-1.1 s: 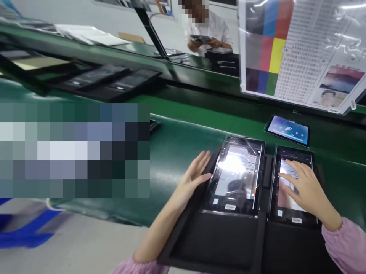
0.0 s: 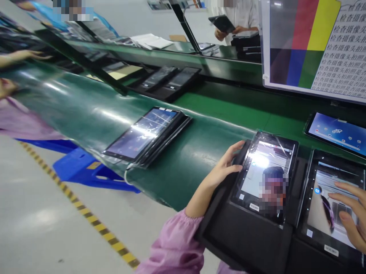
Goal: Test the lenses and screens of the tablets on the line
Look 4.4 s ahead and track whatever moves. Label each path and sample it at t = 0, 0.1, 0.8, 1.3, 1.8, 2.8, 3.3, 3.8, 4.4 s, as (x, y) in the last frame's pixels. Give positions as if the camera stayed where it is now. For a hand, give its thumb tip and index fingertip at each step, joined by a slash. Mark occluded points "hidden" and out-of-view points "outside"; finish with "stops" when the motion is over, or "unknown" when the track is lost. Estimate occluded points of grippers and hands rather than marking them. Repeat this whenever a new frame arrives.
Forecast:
left hand: (243, 165)/(244, 142) (243, 172)/(245, 145) (246, 193)/(250, 150) (249, 192)/(251, 150) unknown
right hand: (341, 209)/(330, 199) (341, 210)/(329, 198) (318, 215)/(322, 191) (327, 210)/(331, 195) (336, 204)/(338, 194) (339, 200)/(336, 196) (338, 191)/(333, 180) (330, 167)/(324, 158) (341, 182)/(329, 170)

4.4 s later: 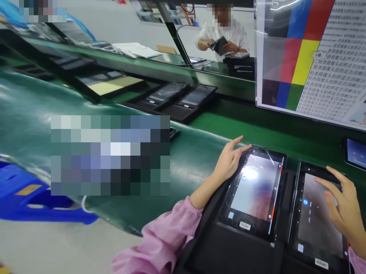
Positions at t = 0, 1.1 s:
left hand: (240, 149)/(250, 146) (240, 171)/(245, 144)
right hand: (327, 192)/(316, 181) (319, 218)/(307, 204)

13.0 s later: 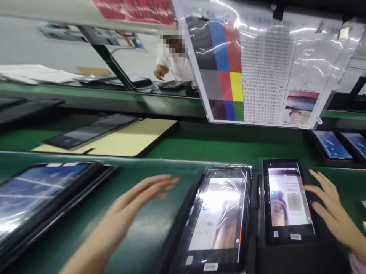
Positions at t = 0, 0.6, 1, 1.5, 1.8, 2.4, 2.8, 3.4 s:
right hand: (312, 203)/(302, 191) (283, 173)/(270, 167) (288, 172)/(274, 166) (289, 172)/(276, 172) (289, 179)/(275, 184) (282, 192)/(271, 199) (283, 192)/(272, 200) (298, 170)/(289, 168)

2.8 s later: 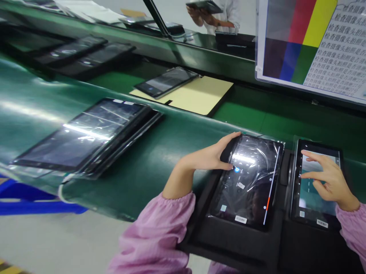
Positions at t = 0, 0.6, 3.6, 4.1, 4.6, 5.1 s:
black foam tray: (279, 225) (279, 225) hidden (304, 189) (310, 191) (342, 168)
black tablet with lit screen: (250, 179) (250, 179) hidden (276, 178) (280, 181) (317, 156)
black tablet with lit screen: (319, 183) (319, 183) hidden (340, 191) (345, 193) (364, 159)
left hand: (234, 167)/(240, 133) (239, 145)/(239, 130) unknown
right hand: (316, 177)/(301, 180) (341, 159)/(328, 155) unknown

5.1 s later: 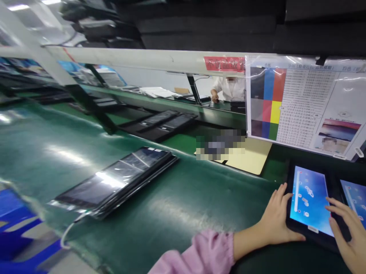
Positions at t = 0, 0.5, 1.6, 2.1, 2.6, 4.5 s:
black foam tray: (335, 213) (348, 181) hidden hidden hidden hidden
black tablet with lit screen: (311, 199) (324, 171) hidden hidden hidden hidden
black tablet with lit screen: (356, 202) outside hidden hidden hidden hidden
yellow-topped foam board: (239, 154) (239, 154) (254, 160) (261, 164) (261, 164) (303, 250)
film-covered black tablet: (221, 144) (221, 144) (231, 147) (237, 148) (237, 148) (256, 234)
left hand: (307, 249)/(293, 195) (321, 192)/(310, 168) (242, 162)/(246, 158) (210, 157)/(205, 155) (220, 156)/(218, 153) (220, 250)/(226, 231)
right hand: (332, 220)/(325, 210) outside unknown

